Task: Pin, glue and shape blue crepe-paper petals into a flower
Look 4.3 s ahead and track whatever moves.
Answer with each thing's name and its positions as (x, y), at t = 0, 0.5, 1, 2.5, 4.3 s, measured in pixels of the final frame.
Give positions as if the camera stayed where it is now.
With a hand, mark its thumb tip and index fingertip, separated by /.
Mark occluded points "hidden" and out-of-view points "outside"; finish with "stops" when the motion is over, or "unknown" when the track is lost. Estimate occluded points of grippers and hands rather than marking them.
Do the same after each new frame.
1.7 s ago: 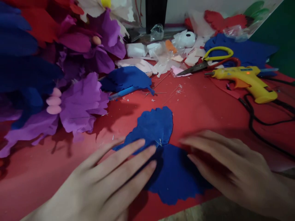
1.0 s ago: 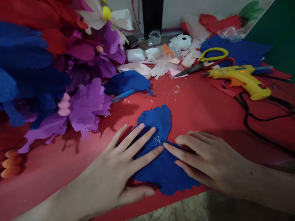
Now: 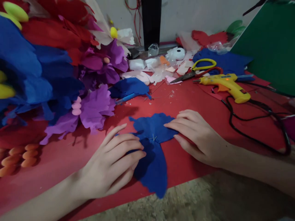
blue crepe-paper butterfly with wire pins: (152, 145) (150, 146) (148, 146) (170, 83) (152, 104)
left hand: (127, 156)/(144, 157) (128, 152)/(143, 152) (118, 157)/(143, 150) unknown
right hand: (176, 136)/(164, 130) (173, 141)/(166, 135) (174, 136)/(171, 137) (189, 67)/(180, 65) (163, 105)/(151, 91)

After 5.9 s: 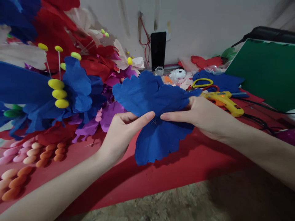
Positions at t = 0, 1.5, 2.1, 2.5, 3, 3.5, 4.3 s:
blue crepe-paper butterfly with wire pins: (156, 117) (162, 149) (162, 147) (161, 148) (161, 146) (161, 145) (163, 136)
left hand: (155, 115)/(151, 132) (156, 135)/(170, 123) (137, 119)/(155, 119) (151, 120)/(152, 121) (138, 109)/(154, 119) (134, 104)/(140, 111) (138, 108)/(134, 119)
right hand: (160, 124)/(158, 114) (192, 127)/(169, 131) (190, 130)/(171, 131) (186, 133)/(170, 134) (187, 131)/(171, 132) (179, 131)/(168, 131) (182, 123)/(172, 126)

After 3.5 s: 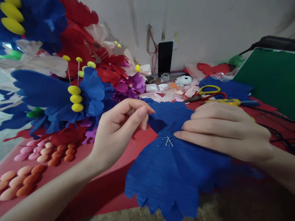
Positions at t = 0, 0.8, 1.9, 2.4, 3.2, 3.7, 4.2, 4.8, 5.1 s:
blue crepe-paper butterfly with wire pins: (171, 152) (173, 143) (174, 141) (173, 139) (172, 138) (172, 131) (163, 119) (162, 125) (163, 125)
left hand: (146, 112)/(152, 118) (147, 114)/(143, 125) (152, 120)/(147, 132) (155, 126)/(149, 135) (153, 129)/(146, 134) (151, 124)/(146, 131) (156, 128)/(163, 121) (163, 128)/(166, 127) (165, 128)/(165, 134)
right hand: (190, 139)/(177, 138) (192, 132)/(181, 133) (195, 127)/(181, 131) (188, 132)/(178, 131) (190, 127)/(178, 131) (188, 122)/(177, 121) (169, 125)/(162, 115) (164, 134)/(159, 124) (165, 128)/(162, 124)

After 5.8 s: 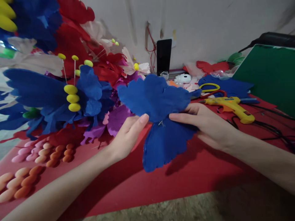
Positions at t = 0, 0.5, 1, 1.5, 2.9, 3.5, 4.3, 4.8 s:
blue crepe-paper butterfly with wire pins: (161, 120) (188, 98) (189, 99) (186, 104) (166, 115) (160, 123) (160, 113) (151, 110)
right hand: (168, 119)/(163, 117) (186, 95)/(182, 95) (187, 97)/(184, 93) (185, 102)/(183, 105) (171, 114)/(169, 112) (163, 130)/(160, 126) (165, 121)/(162, 114) (163, 137)/(159, 114)

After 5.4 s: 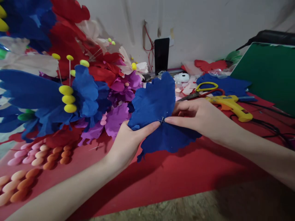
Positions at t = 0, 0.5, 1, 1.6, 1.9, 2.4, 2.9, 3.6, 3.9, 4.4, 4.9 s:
blue crepe-paper butterfly with wire pins: (161, 120) (163, 120) (164, 118) (166, 121) (167, 128) (166, 127) (160, 124) (160, 123) (161, 122) (163, 124) (166, 126)
left hand: (160, 122)/(160, 112) (163, 126)/(159, 119) (162, 123)/(160, 118) (161, 122)/(160, 122) (159, 127)/(158, 131) (158, 128)/(155, 132) (156, 120)/(151, 124) (157, 120)/(156, 121) (157, 120)/(154, 122) (157, 122)/(156, 123) (160, 127)/(161, 126)
right hand: (164, 122)/(169, 125) (163, 125)/(169, 130) (162, 121)/(174, 127) (163, 130)/(166, 132) (162, 139)/(161, 137) (162, 127)/(177, 144) (177, 97)/(172, 106) (173, 111)/(178, 113) (177, 94)/(178, 105) (174, 112)/(175, 113) (162, 122)/(170, 125)

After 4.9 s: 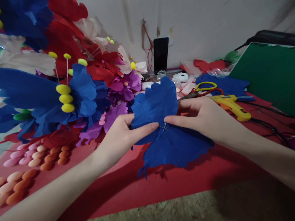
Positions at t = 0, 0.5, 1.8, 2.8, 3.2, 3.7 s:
blue crepe-paper butterfly with wire pins: (165, 126) (164, 125) (164, 126) (160, 121) stops
left hand: (160, 126)/(160, 126) (158, 123)/(157, 123) (160, 125)/(160, 125) (156, 122)/(150, 127) (156, 123)/(153, 127) (155, 121)/(151, 121)
right hand: (162, 121)/(169, 125) (172, 115)/(172, 122) (168, 121)/(171, 126) (167, 122)/(169, 121) (174, 114)/(175, 120) (171, 120)/(174, 123)

